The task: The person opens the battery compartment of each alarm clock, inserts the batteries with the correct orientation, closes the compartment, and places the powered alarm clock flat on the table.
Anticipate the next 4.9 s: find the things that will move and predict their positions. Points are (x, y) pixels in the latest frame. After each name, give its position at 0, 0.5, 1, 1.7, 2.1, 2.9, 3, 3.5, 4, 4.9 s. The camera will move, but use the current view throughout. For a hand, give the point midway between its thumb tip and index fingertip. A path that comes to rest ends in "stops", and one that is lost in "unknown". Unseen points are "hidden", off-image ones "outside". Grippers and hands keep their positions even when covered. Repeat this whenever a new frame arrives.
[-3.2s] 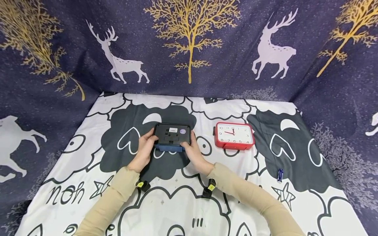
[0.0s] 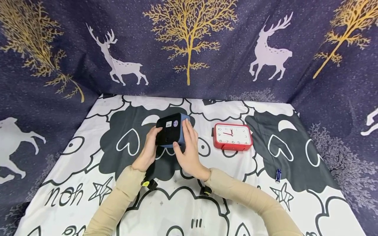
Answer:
left hand: (161, 127) (162, 126) (159, 125) (170, 131) (168, 131) (165, 129) (163, 129) (163, 130) (153, 122) (160, 129)
right hand: (179, 132) (171, 132) (163, 135) (163, 136) (172, 133) (187, 126) (187, 127) (187, 130) (188, 129) (191, 127)

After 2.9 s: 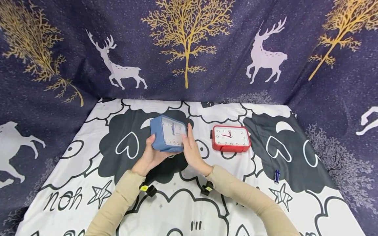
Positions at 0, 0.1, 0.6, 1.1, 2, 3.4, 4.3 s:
blue alarm clock: (168, 134) (168, 134) (170, 135) (173, 134) (175, 134) (175, 138) (173, 140)
left hand: (164, 131) (162, 131) (162, 132) (152, 124) (159, 131) (155, 129) (156, 132)

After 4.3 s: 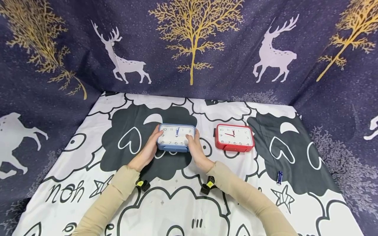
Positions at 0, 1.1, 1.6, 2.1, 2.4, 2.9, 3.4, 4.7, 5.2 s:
left hand: (160, 128) (160, 131) (160, 131) (159, 131) (159, 130) (157, 126) (172, 130) (210, 131) (212, 132)
right hand: (191, 132) (190, 134) (191, 134) (191, 136) (191, 137) (194, 138) (202, 143) (245, 133) (252, 133)

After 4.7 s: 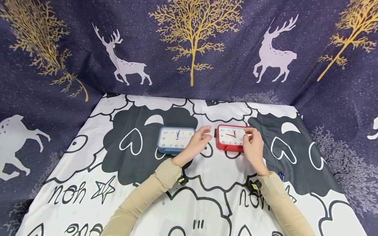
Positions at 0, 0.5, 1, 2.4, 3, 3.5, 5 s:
left hand: (211, 131) (212, 132) (214, 129) (220, 131) (218, 130) (217, 132) (213, 133)
right hand: (246, 133) (252, 133) (254, 133) (250, 130) (248, 130) (247, 131) (252, 129)

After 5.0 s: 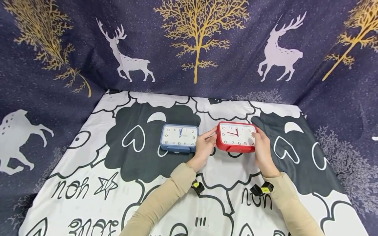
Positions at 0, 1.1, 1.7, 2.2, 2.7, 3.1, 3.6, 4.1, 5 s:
red alarm clock: (237, 137) (236, 135) (233, 138) (228, 140) (227, 139) (228, 139) (227, 139) (230, 138) (230, 137)
left hand: (217, 131) (223, 130) (226, 133) (222, 137) (222, 136) (224, 133) (227, 132) (227, 127) (222, 128)
right hand: (256, 129) (253, 130) (247, 132) (242, 133) (240, 134) (239, 134) (243, 128) (230, 134) (230, 132)

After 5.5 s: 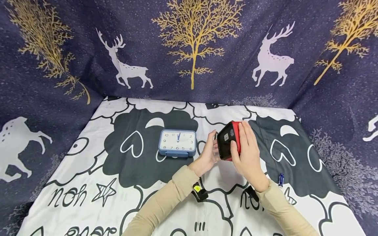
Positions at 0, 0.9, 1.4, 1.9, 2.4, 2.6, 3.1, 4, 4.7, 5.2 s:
right hand: (236, 132) (252, 130) (256, 131) (255, 131) (256, 132) (255, 132) (253, 134) (250, 136) (248, 137) (247, 138)

